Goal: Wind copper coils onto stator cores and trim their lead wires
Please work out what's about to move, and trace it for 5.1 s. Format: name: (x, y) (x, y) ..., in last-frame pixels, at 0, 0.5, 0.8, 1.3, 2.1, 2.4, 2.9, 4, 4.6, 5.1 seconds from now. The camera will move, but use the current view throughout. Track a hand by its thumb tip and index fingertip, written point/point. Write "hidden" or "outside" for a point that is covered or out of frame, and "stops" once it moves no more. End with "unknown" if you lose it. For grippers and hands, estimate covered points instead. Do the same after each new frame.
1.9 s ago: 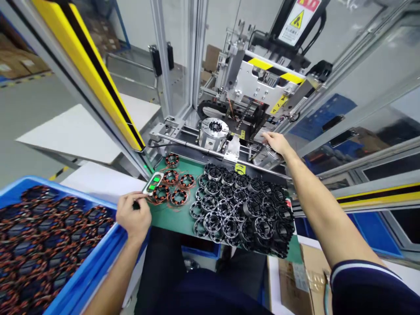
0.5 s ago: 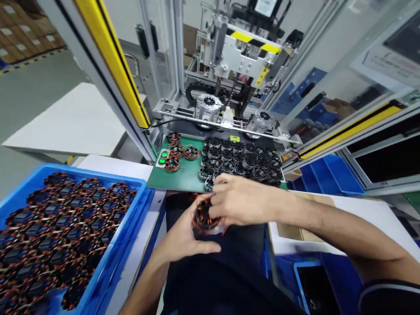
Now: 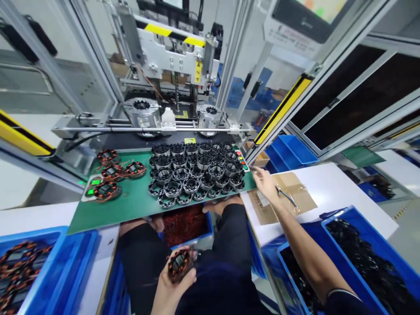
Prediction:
copper-wound stator: (179, 263) (176, 269) (174, 272) (189, 278) (190, 258) (187, 257) (191, 256) (195, 257) (193, 261) (209, 278)
right hand: (254, 172)/(253, 168) (247, 175)/(245, 168) (238, 197)/(236, 188) (206, 272)/(196, 255) (208, 259)/(198, 241) (214, 261)/(206, 258) unknown

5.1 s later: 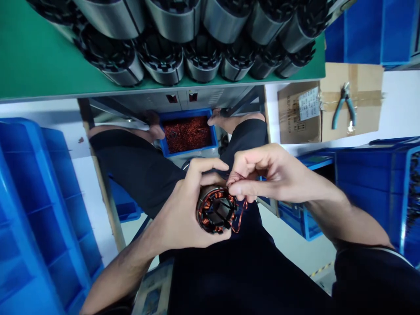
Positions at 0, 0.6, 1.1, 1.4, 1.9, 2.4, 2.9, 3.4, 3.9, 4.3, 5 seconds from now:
copper-wound stator: (217, 209) (188, 194) (189, 192) (181, 198) (189, 199) (185, 194) (191, 203) (202, 210) (220, 180) (222, 203) (217, 212)
left hand: (234, 227)/(228, 170) (224, 202)/(195, 172) (229, 197)/(194, 165) (229, 202)/(189, 164) (224, 203)/(193, 175) (212, 189)/(194, 172) (209, 196)/(201, 184) (218, 198)/(210, 188) (185, 195)/(206, 219) (245, 215)/(242, 202) (228, 216)/(230, 208)
right hand: (233, 213)/(235, 193) (242, 197)/(237, 195) (232, 173)/(228, 172) (274, 168)/(272, 143) (228, 193)/(217, 194) (242, 188)/(234, 185) (219, 172)/(222, 168) (214, 193)/(199, 185) (229, 194)/(243, 195) (234, 219)/(248, 202) (235, 216)/(260, 220)

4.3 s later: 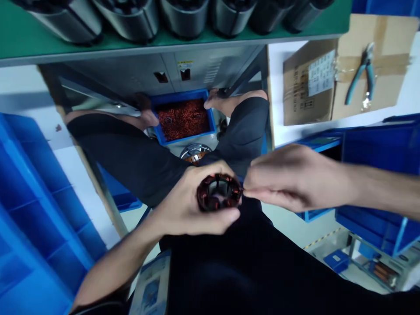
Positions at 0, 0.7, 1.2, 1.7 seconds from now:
copper-wound stator: (219, 192) (213, 203) (210, 204) (100, 193)
left hand: (245, 205)/(242, 190) (226, 207)/(228, 198) (213, 196)/(219, 205) (116, 187)/(122, 179)
right hand: (232, 211)/(249, 190) (233, 207)/(263, 211) (228, 216)/(255, 205) (157, 164)/(171, 171)

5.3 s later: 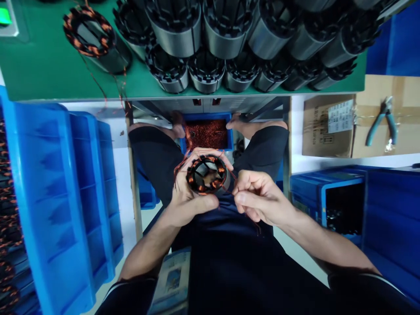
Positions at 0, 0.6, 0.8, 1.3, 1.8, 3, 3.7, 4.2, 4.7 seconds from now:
copper-wound stator: (208, 175) (216, 173) (205, 175) (225, 213) (201, 211) (199, 198) (221, 198) (218, 216) (238, 198)
left hand: (227, 205)/(217, 158) (219, 172)/(229, 172) (227, 187)/(217, 166) (241, 228)/(244, 172) (236, 215)/(212, 189) (245, 229)/(208, 181) (237, 197)/(232, 184) (243, 228)/(240, 199) (237, 221)/(230, 188)
right hand: (232, 197)/(237, 194) (234, 205)/(237, 200) (219, 212)/(223, 208) (243, 220)/(246, 201) (278, 167)/(285, 164) (235, 205)/(221, 203) (244, 200)/(216, 167) (252, 213)/(253, 227) (254, 198)/(260, 210)

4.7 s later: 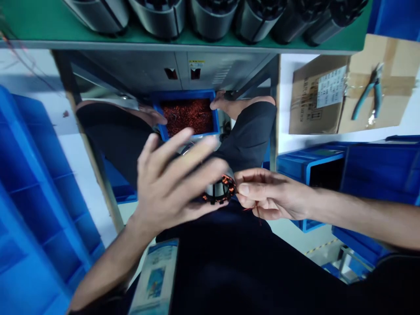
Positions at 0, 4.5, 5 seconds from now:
copper-wound stator: hidden (123, 210) (123, 191)
left hand: (217, 215)/(209, 176) (198, 242)/(142, 159) (212, 207)/(166, 169)
right hand: (236, 188)/(245, 198) (198, 234)/(166, 194) unknown

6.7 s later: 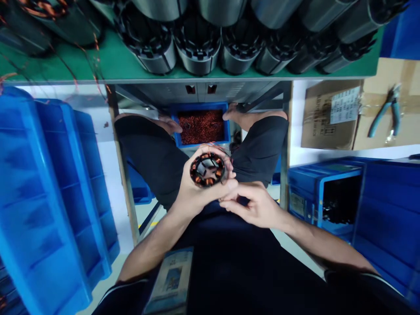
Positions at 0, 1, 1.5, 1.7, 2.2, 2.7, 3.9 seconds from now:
copper-wound stator: (209, 169) (206, 194) (206, 189) (208, 188) (220, 211) (250, 186) (239, 196)
left hand: (238, 189)/(224, 162) (241, 196)/(229, 175) (240, 193)/(220, 170) (234, 184)/(222, 168) (246, 220)/(235, 190) (250, 233)/(235, 185) (245, 203)/(262, 192)
right hand: (221, 207)/(228, 204) (289, 167)/(298, 160) (256, 184)/(249, 188) (274, 200)/(251, 159) (258, 206)/(259, 214) (267, 187)/(274, 198) (284, 216)/(278, 196)

